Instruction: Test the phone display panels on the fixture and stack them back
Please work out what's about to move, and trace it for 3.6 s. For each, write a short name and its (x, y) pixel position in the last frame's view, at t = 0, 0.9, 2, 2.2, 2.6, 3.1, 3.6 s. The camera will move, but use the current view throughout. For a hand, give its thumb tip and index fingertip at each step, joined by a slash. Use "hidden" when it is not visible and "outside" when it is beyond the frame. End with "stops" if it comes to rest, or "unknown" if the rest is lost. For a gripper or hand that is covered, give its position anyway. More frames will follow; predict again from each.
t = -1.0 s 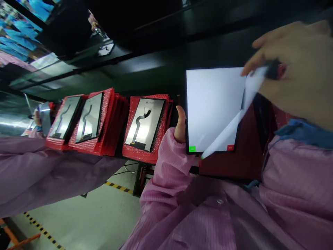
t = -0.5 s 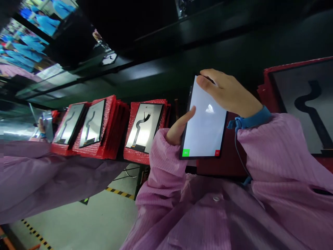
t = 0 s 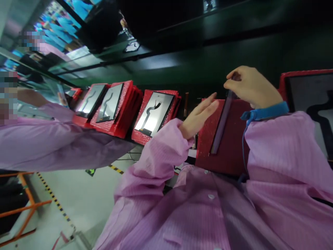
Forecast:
display panel with black flex cable: (222, 122) (223, 118) (233, 127) (229, 129) stops
orange flex connector cable: hidden (191, 119) (191, 119) (191, 119) (196, 124) (199, 125) (199, 124)
left hand: (215, 102)/(221, 102) (197, 146)/(198, 139) (202, 146)/(207, 134) (200, 146)/(206, 134) (195, 128)/(198, 122) (201, 126)/(201, 128) (196, 121)/(198, 121)
right hand: (225, 84)/(225, 82) (228, 84)/(229, 78) (255, 114)/(253, 103) (248, 120)/(245, 114) (202, 126)/(201, 127) (205, 128)/(205, 130) (209, 118)/(208, 124)

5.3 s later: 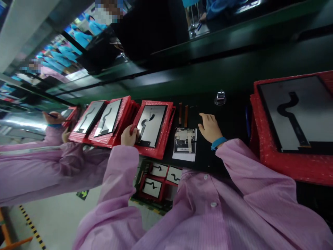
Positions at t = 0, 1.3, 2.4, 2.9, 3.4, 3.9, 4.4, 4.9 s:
display panel with black flex cable: (298, 115) (275, 144) (213, 136) (213, 136) (214, 134) (212, 132) stops
red bubble-wrap sleeve: (298, 124) (276, 154) (215, 141) (216, 143) (218, 142) (219, 139) stops
orange flex connector cable: (186, 116) (186, 116) (186, 116) (191, 112) (182, 106) (195, 117) (199, 124) (200, 127)
right hand: (200, 124)/(197, 115) (238, 175)/(229, 178) (212, 154)/(209, 138) (204, 143)/(207, 123) (204, 141)/(206, 124) (204, 131)/(212, 111) (205, 127)/(205, 134) (204, 131)/(206, 135)

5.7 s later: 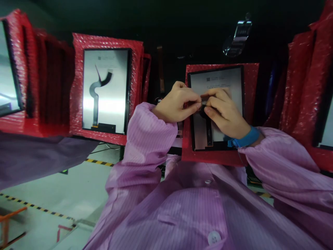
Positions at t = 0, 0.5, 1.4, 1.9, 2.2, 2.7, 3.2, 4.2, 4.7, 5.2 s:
display panel with black flex cable: (217, 108) (217, 108) (222, 109) (224, 108) (223, 109) (226, 109) (201, 121) (170, 105) (191, 96) (208, 89)
orange flex connector cable: (201, 102) (202, 103) (183, 98) (183, 98) (183, 98) (183, 98) hidden hidden hidden hidden
left hand: (199, 105)/(196, 110) (202, 107)/(195, 110) (202, 146)/(208, 137) (187, 132)/(184, 122) (188, 133)/(187, 122) (208, 141)/(207, 128) (161, 111)/(178, 98) (132, 103)/(160, 92) unknown
right hand: (205, 108)/(207, 115) (201, 111)/(203, 114) (235, 135)/(248, 114) (234, 133)/(247, 115) (236, 132)/(249, 115) (242, 132)/(251, 121) (216, 192)/(220, 154) (203, 143)/(197, 114) unknown

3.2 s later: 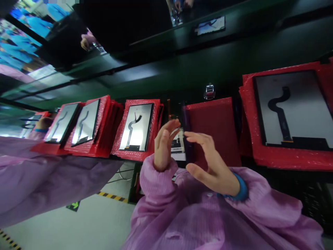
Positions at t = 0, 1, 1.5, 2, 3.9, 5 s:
display panel with black flex cable: (186, 133) (172, 128) (184, 123) (195, 118) (193, 119) hidden
left hand: (167, 130)/(176, 124) (155, 128)/(167, 122) unknown
right hand: (191, 162)/(189, 143) (190, 147)/(188, 132) (194, 149)/(216, 106) (186, 127)/(181, 119) (182, 86)/(188, 98) unknown

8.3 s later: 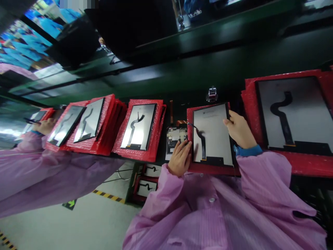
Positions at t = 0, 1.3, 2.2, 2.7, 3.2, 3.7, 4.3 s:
display panel with black flex cable: (212, 135) (212, 135) (213, 136) (208, 133) (139, 126) stops
red bubble-wrap sleeve: (212, 139) (212, 139) (214, 140) (209, 136) (139, 130) stops
orange flex connector cable: (182, 123) (186, 132) (178, 115) stops
left hand: (188, 154)/(193, 143) (186, 133)/(188, 136) (205, 158)/(195, 139) (195, 151)/(181, 134) (124, 134)/(124, 135) (120, 143)/(117, 139) (149, 153)/(141, 148)
right hand: (224, 120)/(220, 114) (191, 135)/(193, 137) (223, 104)/(219, 105) (233, 92)/(231, 100) (212, 108)/(214, 96) (209, 101)/(211, 87) (216, 140)/(215, 124)

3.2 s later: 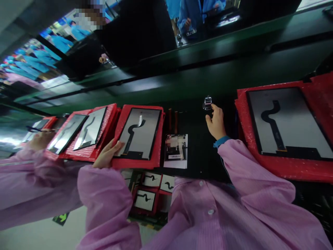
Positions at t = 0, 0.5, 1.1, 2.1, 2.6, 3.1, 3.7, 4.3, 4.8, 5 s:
display panel with black flex cable: (287, 123) (287, 123) (287, 123) (285, 125) (269, 138) (212, 144) (211, 142) stops
red bubble-wrap sleeve: (287, 130) (287, 130) (287, 130) (287, 132) (269, 143) (211, 148) (212, 145) stops
blue pen: (236, 126) (236, 126) (236, 126) (236, 126) (236, 126) (236, 126) (237, 117) (227, 164) (225, 161) (225, 160)
left hand: (124, 141)/(124, 142) (119, 150)/(117, 147) (147, 160)/(140, 155) (255, 152)/(248, 140) (254, 149)/(241, 148) (198, 152)/(195, 153) (205, 168)/(203, 155) (214, 178)/(213, 174) (195, 170)/(198, 178) (201, 165)/(202, 166)
right hand: (208, 115)/(209, 105) (205, 109)/(207, 96) (212, 146)/(210, 130) (262, 163)/(260, 158) (233, 174)/(230, 173) (239, 178)/(231, 154) (234, 131)/(231, 124) (210, 169)/(212, 172) unknown

